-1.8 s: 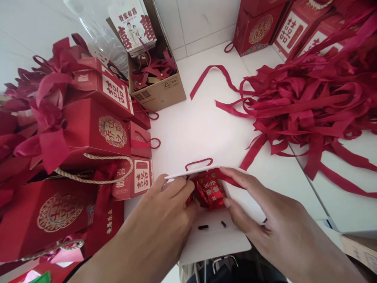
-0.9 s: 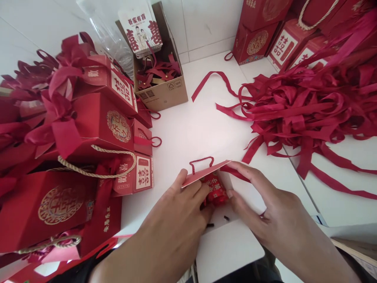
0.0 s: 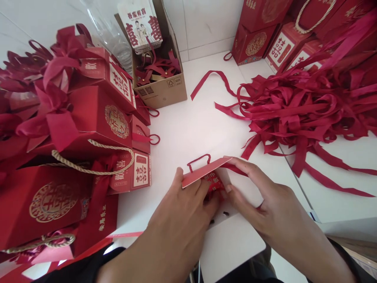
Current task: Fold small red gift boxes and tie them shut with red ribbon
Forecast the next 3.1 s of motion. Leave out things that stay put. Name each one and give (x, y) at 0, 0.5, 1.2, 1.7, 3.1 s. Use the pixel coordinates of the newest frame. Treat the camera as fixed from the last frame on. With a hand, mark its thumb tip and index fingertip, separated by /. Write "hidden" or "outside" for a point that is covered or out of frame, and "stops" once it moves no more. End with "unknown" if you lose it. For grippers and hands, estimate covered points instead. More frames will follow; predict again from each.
small red gift box with cord handles: (220, 208) (214, 201) (206, 193) (194, 193) (191, 195)
red satin ribbon: (234, 169) (230, 167) (240, 179) (228, 208) (205, 219)
left hand: (206, 211)/(216, 196) (186, 193)/(201, 180) (162, 189)/(185, 178) (165, 201)/(176, 174) (162, 206)/(180, 195)
right hand: (231, 183)/(221, 159) (227, 184)/(220, 160) (237, 184)/(235, 153) (227, 208)/(213, 188) (212, 236)/(195, 210)

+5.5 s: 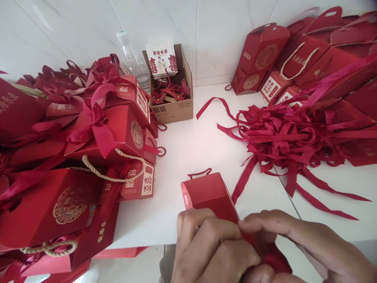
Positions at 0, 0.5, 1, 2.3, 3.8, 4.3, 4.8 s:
small red gift box with cord handles: hidden (209, 204) (207, 205) (207, 204) (220, 199) (223, 200) (216, 195)
red satin ribbon: hidden (261, 209) (256, 207) (238, 189) (189, 206) (198, 203) (207, 200)

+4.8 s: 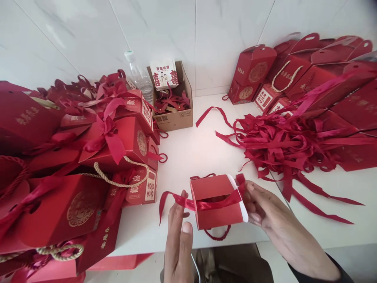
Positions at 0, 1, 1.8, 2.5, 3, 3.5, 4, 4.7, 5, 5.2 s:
red satin ribbon: (207, 204) (232, 196) (225, 180) (209, 187) (222, 188) (219, 197) (219, 196) (218, 180) (217, 184) (219, 184)
left hand: (184, 226)/(184, 206) (209, 203)/(218, 205) (214, 178)/(227, 203) (209, 183)/(217, 178) (209, 194)/(218, 188) (191, 204)/(192, 193) (187, 198)/(194, 211) (219, 187)/(222, 201) (215, 192)/(218, 204) (221, 200)/(225, 207)
right hand: (244, 184)/(252, 207) (260, 189)/(254, 189) (233, 181)/(229, 184) (220, 184)/(220, 188) (244, 177)/(243, 182) (255, 176)/(250, 173) (246, 184)/(248, 193) (231, 188)/(222, 188) (231, 190)/(222, 184) (230, 188)/(226, 194)

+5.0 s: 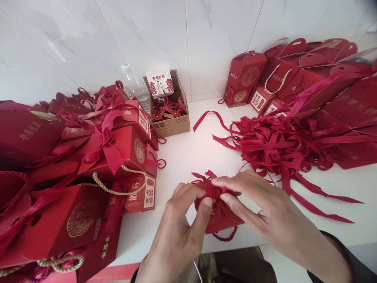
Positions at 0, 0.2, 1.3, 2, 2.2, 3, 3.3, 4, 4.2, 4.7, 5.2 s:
red satin ribbon: (213, 189) (214, 189) (218, 200) (214, 201) (214, 201) (213, 201) (211, 197) (215, 199) (218, 200) (221, 198) (217, 193)
left hand: (211, 197)/(214, 210) (217, 205)/(221, 212) (202, 198)/(201, 191) (190, 193)/(192, 197) (189, 192)/(193, 201) (194, 186)/(196, 205) (184, 197)/(184, 192) (204, 194)/(208, 197) (203, 190)/(205, 194) (216, 183)/(217, 206) (223, 195)/(230, 188)
right hand: (226, 195)/(217, 190) (226, 193)/(222, 199) (240, 203)/(237, 201) (241, 197)/(238, 197) (242, 197)/(241, 204) (221, 202)/(213, 199) (218, 198)/(216, 206) (241, 194)/(234, 199) (241, 192)/(236, 196) (236, 201)/(233, 208) (230, 198)/(224, 200)

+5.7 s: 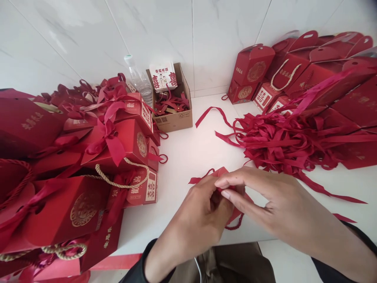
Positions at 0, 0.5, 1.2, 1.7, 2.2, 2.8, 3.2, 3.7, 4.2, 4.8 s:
red satin ribbon: (218, 192) (224, 183) (231, 189) (221, 190) (223, 196) stops
left hand: (229, 197)/(236, 205) (224, 178)/(233, 194) (232, 193)/(224, 198) (216, 195)/(225, 183) (213, 196)/(223, 193) (210, 200)/(218, 203) (199, 208)/(207, 199) (205, 194)/(213, 194) (198, 198)/(205, 197) (199, 201)/(205, 204)
right hand: (227, 187)/(218, 190) (231, 177)/(223, 174) (233, 182)/(224, 172) (228, 188)/(215, 179) (226, 191)/(216, 193) (226, 188)/(228, 198) (228, 182)/(230, 191) (228, 186)/(230, 188) (230, 184)/(226, 183) (231, 182)/(231, 189)

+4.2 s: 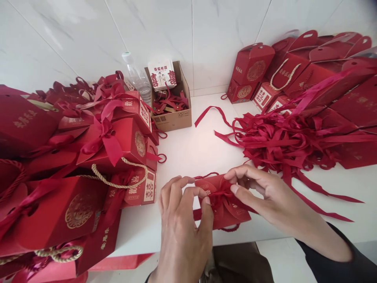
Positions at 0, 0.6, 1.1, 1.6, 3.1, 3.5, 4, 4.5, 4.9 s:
red satin ribbon: (220, 194) (222, 195) (223, 197) (223, 197) (220, 197) (220, 197) (218, 196) (214, 198) (211, 198)
left hand: (197, 198)/(204, 197) (198, 201)/(205, 204) (200, 201)/(205, 207) (197, 203)/(204, 200) (198, 198)/(201, 217) (202, 205)/(203, 218) (202, 209)/(205, 210) (207, 205)/(211, 191) (205, 198)/(210, 195)
right hand: (229, 184)/(226, 183) (230, 182)/(230, 189) (231, 184)/(234, 191) (233, 184)/(235, 191) (235, 185)/(234, 185) (226, 178)/(226, 180) (227, 175)/(228, 181) (222, 191)/(220, 197) (220, 194)/(218, 200)

